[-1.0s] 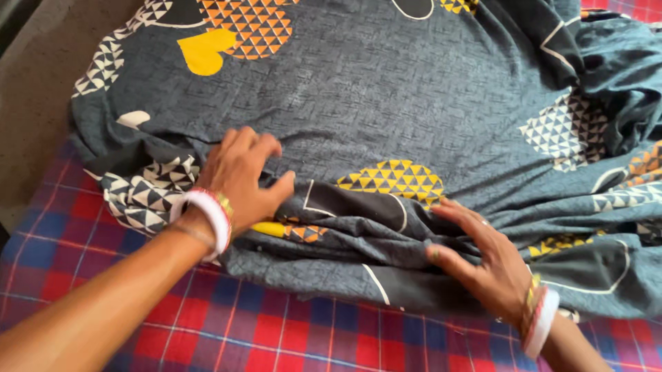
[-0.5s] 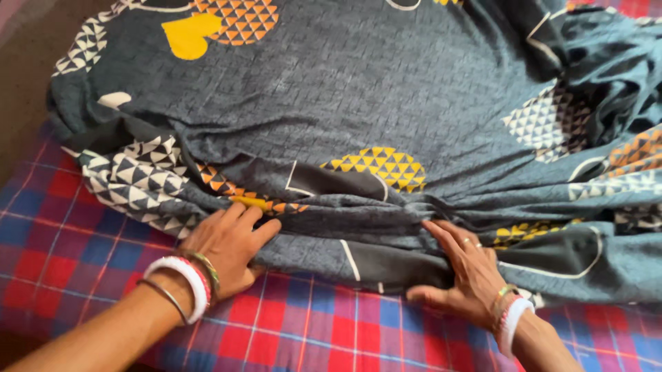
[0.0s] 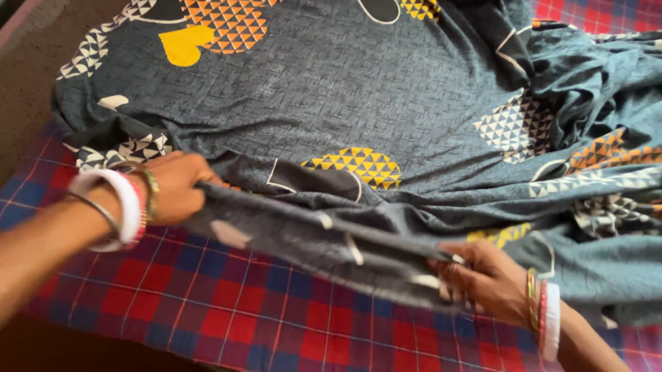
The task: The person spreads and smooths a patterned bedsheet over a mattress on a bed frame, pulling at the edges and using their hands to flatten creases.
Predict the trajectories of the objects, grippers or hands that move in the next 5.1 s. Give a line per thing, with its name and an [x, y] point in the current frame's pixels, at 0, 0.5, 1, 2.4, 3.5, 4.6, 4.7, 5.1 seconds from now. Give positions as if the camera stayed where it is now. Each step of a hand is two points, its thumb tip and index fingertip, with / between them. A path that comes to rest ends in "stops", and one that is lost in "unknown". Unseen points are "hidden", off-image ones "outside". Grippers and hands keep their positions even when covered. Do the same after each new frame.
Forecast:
dark grey heart-patterned bedsheet: [357, 151] [353, 164] [342, 151] [375, 177] [381, 169] [386, 165] stops
left hand: [198, 201]/[211, 203] [226, 265]/[209, 250] [253, 248]/[261, 242] [305, 353]/[306, 339] [330, 286]/[335, 287] [366, 259]/[361, 209] [365, 254]/[358, 203] [348, 236]/[348, 234]
right hand: [436, 270]/[441, 282] [458, 261]/[453, 236] [480, 248]/[475, 246] [579, 368]/[557, 371] [608, 324]/[601, 316] [488, 244]/[488, 208] [491, 242]/[491, 219] [507, 255]/[511, 255]

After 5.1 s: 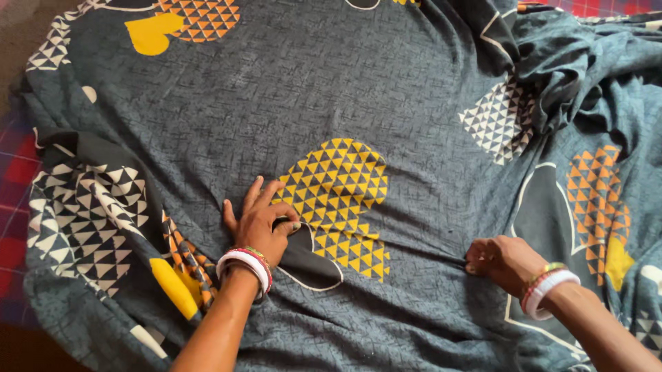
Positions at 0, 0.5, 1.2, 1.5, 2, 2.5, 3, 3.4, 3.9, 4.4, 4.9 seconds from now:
dark grey heart-patterned bedsheet: [345, 153] [338, 156] [333, 167] [334, 165] [331, 161] [330, 165] [306, 157] [296, 160] [273, 178] [251, 190] [254, 191]
left hand: [297, 226]/[296, 224] [293, 230]/[289, 229] [204, 213]/[159, 205] [269, 208]/[253, 171] [265, 219]/[243, 177] [271, 222]/[248, 177] [265, 216]/[242, 179] [209, 183]/[176, 155] [103, 203]/[75, 165] outside [82, 248]/[17, 226]
right hand: [470, 259]/[476, 260] [327, 210]/[345, 173] [323, 218]/[342, 183] [323, 220]/[343, 184] [326, 209]/[345, 174] [254, 169]/[265, 132] [236, 140]/[240, 104] [231, 138]/[233, 106] [233, 147]/[236, 115] [232, 153]/[238, 121] [229, 155]/[238, 122]

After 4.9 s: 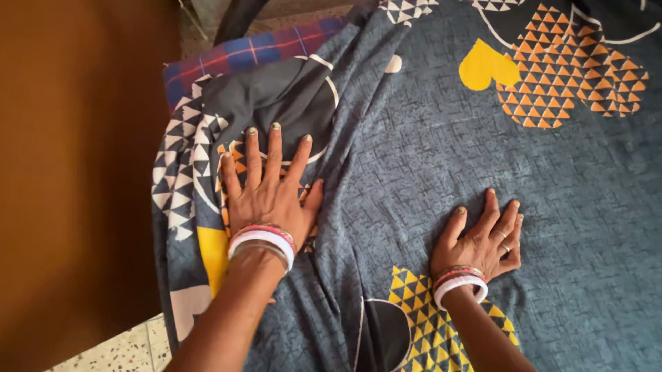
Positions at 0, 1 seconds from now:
dark grey heart-patterned bedsheet: [465, 274] [444, 303]
left hand: [321, 184]/[310, 134] [305, 191]/[292, 137]

